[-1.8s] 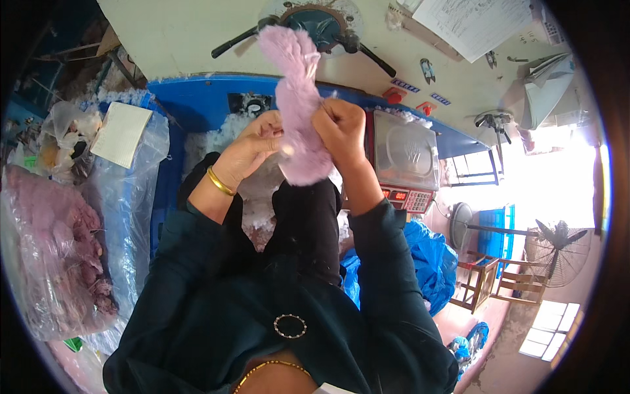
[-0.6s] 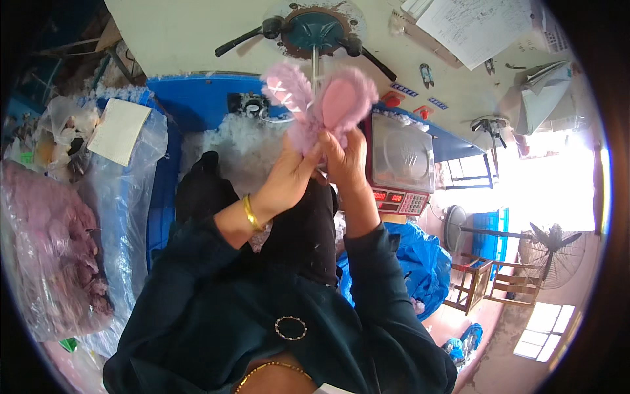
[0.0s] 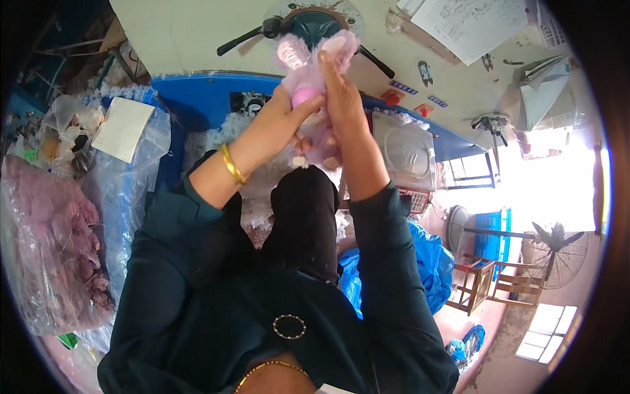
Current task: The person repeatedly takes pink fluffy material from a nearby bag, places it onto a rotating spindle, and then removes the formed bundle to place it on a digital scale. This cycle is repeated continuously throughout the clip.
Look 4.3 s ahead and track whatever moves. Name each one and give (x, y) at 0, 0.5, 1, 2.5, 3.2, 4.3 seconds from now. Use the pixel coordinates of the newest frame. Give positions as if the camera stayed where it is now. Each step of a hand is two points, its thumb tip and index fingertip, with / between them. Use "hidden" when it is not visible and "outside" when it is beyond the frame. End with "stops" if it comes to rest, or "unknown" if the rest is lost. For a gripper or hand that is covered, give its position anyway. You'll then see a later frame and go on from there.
pink plush bunny: (312, 97) (348, 146) (402, 153) hidden hidden hidden
pink plush bunny: hidden hidden hidden (129, 208) (305, 150) (288, 195)
left hand: (319, 103)/(308, 90) (277, 175)/(290, 166) (247, 189)/(257, 194) (118, 213)/(123, 211) (263, 202)/(263, 166) (281, 187)/(280, 168)
right hand: (322, 60)/(308, 80) (348, 159)/(360, 136) (424, 149)/(433, 154) (331, 195)/(328, 181) (289, 164)/(293, 136) (295, 192)/(287, 174)

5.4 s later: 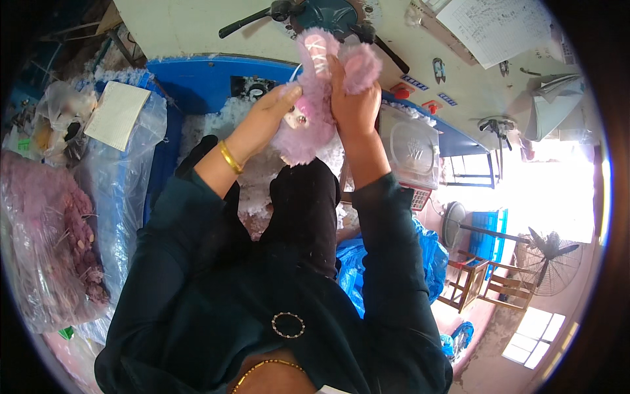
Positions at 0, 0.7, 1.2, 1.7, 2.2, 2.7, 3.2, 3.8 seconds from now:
pink plush bunny: (315, 101) (326, 94) (321, 104) (310, 146) (299, 125) (308, 121) (307, 91) (297, 100)
left hand: (296, 89)/(305, 91) (319, 122)/(306, 116) (321, 138)/(299, 113) (284, 126)/(294, 123) (295, 93)/(317, 96) (300, 87)/(322, 91) (319, 144)/(299, 136) (326, 136)/(318, 137)
right hand: (327, 59)/(339, 62) (336, 53)/(338, 53) (335, 57)/(334, 60) (328, 133)/(306, 134) (309, 124)/(322, 126) (307, 139)/(327, 141) (316, 86)/(329, 90) (310, 69)/(321, 73)

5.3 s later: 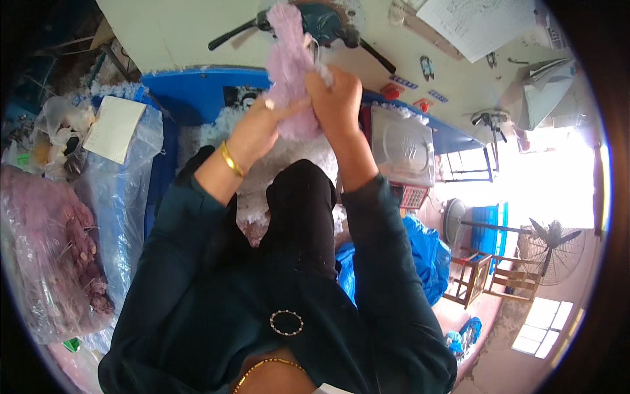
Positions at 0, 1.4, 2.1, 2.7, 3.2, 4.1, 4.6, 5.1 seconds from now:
pink plush bunny: (292, 79) (306, 114) (311, 88) (314, 159) (400, 146) (357, 178) hidden hidden
left hand: (303, 113)/(308, 95) (312, 132)/(312, 112) (321, 86)/(313, 93) (315, 196)/(311, 157) (273, 189)/(280, 189) (248, 205)/(243, 197) (91, 232)/(80, 235) (97, 243)/(86, 242)
right hand: (310, 82)/(313, 90) (316, 112)/(318, 100) (331, 48)/(308, 72) (321, 185)/(330, 140) (408, 141)/(424, 140) (358, 208)/(352, 191) (387, 212)/(388, 200) (366, 196)/(362, 184)

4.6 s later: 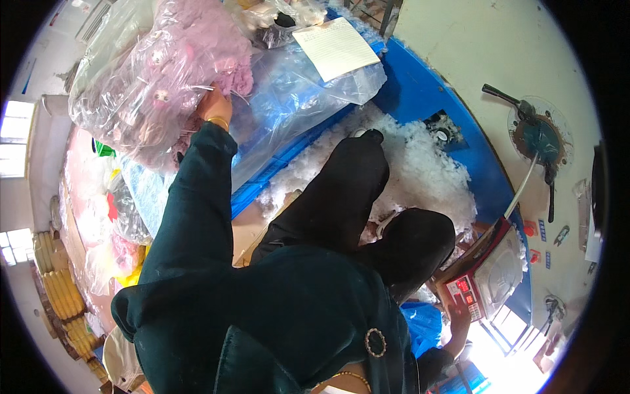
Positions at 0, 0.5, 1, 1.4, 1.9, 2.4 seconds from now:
pink plush bunny: hidden hidden (252, 112) (265, 106) (414, 164) (449, 234)
left hand: (229, 97)/(216, 89) (226, 110)/(217, 99) (244, 117)/(243, 106) (260, 98)/(253, 102) (390, 188)/(402, 169) (447, 235)/(455, 227)
right hand: (450, 309)/(457, 302) (457, 286)/(461, 275) (450, 274)/(454, 265) (410, 237)/(414, 223) (422, 205)/(418, 194) (444, 242)/(458, 222)

